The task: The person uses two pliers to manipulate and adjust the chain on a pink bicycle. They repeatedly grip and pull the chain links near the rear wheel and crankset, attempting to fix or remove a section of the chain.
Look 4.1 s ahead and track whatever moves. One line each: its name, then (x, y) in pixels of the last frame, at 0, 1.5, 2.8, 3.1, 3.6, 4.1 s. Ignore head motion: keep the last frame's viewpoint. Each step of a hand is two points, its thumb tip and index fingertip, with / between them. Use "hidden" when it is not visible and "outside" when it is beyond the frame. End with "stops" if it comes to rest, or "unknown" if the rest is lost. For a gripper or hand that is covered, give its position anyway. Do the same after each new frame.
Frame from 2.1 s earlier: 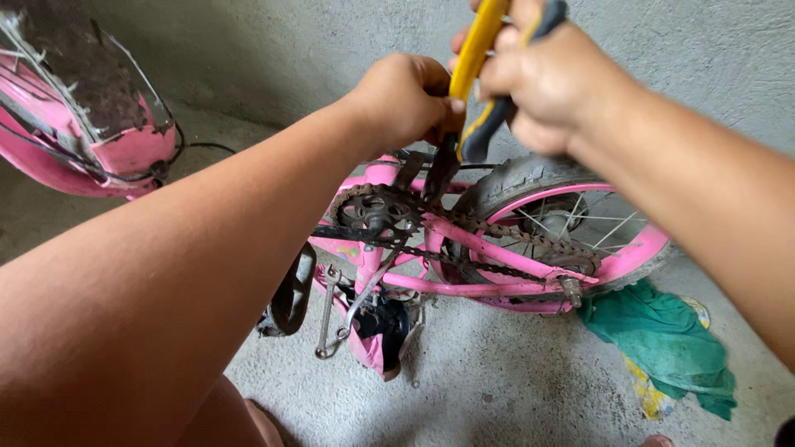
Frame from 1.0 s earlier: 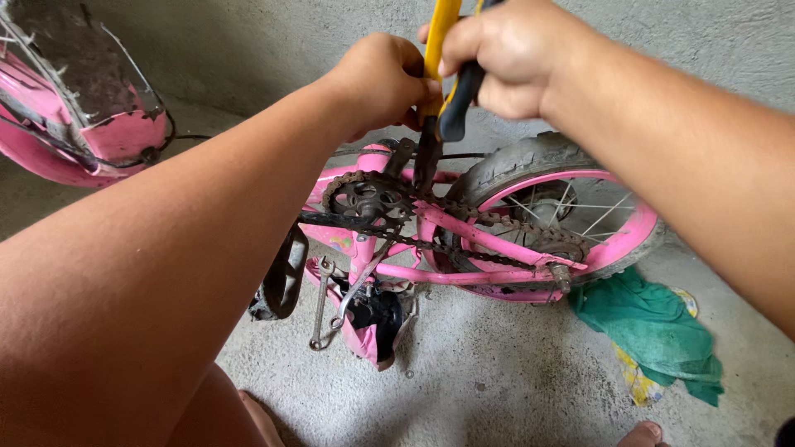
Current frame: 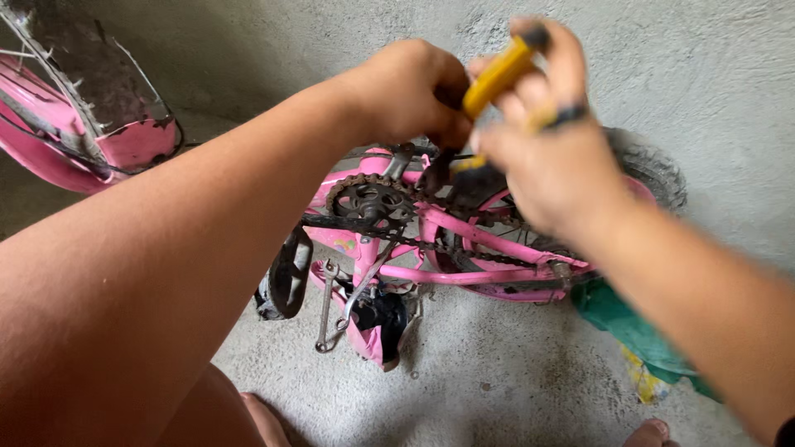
yellow and black pliers: (489, 122) (482, 103) (499, 156) (492, 146) (444, 87) (502, 149)
left hand: (456, 136)/(457, 112) (463, 86)/(459, 78) (474, 161)/(479, 135) (467, 151)/(477, 128) (437, 86)/(438, 80) (475, 149)/(473, 132)
right hand: (488, 145)/(527, 35) (519, 90)/(533, 23) (497, 181)/(541, 78) (491, 174)/(539, 69) (448, 62)/(428, 29) (500, 170)/(548, 47)

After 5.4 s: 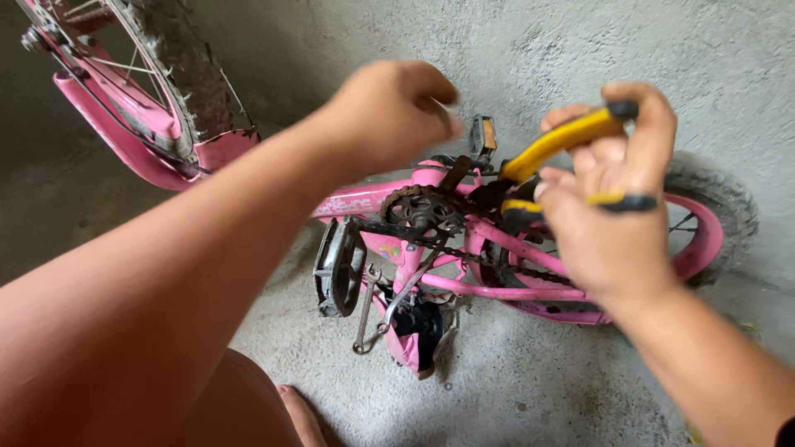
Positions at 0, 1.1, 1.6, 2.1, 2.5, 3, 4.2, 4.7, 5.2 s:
yellow and black pliers: (547, 174) (565, 158) (755, 118) (746, 125) (728, 131) (730, 139) (687, 139) (603, 108) (524, 132)
left hand: (453, 129)/(450, 101) (465, 140)/(479, 134) (435, 201)/(423, 201) (419, 208)/(411, 207) (427, 206)/(418, 204) (443, 206)/(433, 197) (434, 210)/(424, 203) (557, 160)/(568, 101) (515, 98)/(513, 77)
right hand: (549, 192)/(615, 94) (600, 150)/(657, 72) (787, 93)/outside (785, 93)/outside (766, 107)/outside (757, 112)/outside (716, 115)/outside (638, 80)/outside (577, 125)/(622, 8)

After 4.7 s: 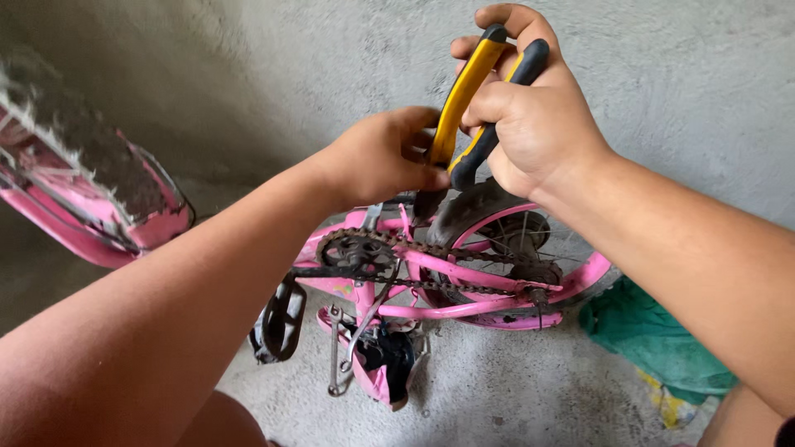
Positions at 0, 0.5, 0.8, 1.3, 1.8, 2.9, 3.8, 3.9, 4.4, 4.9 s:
yellow and black pliers: (463, 134) (417, 162) (418, 160) (431, 158) (456, 208) (414, 167) (426, 148) (429, 156) (428, 167) (437, 170)
left hand: (442, 181)/(447, 131) (406, 135)/(403, 117) (406, 137)/(416, 118) (423, 148)/(432, 123) (452, 200)/(478, 176) (380, 122)/(369, 104) (418, 117)/(417, 86) (420, 123)/(421, 94) (414, 126)/(415, 105) (434, 137)/(436, 122)
right hand: (474, 111)/(485, 18) (448, 151)/(459, 57) (435, 150)/(440, 64) (436, 156)/(425, 71) (450, 226)/(479, 147) (495, 183)/(494, 172) (470, 131)/(474, 120) (472, 137)/(475, 127) (476, 163)/(480, 154) (465, 151)/(474, 134)

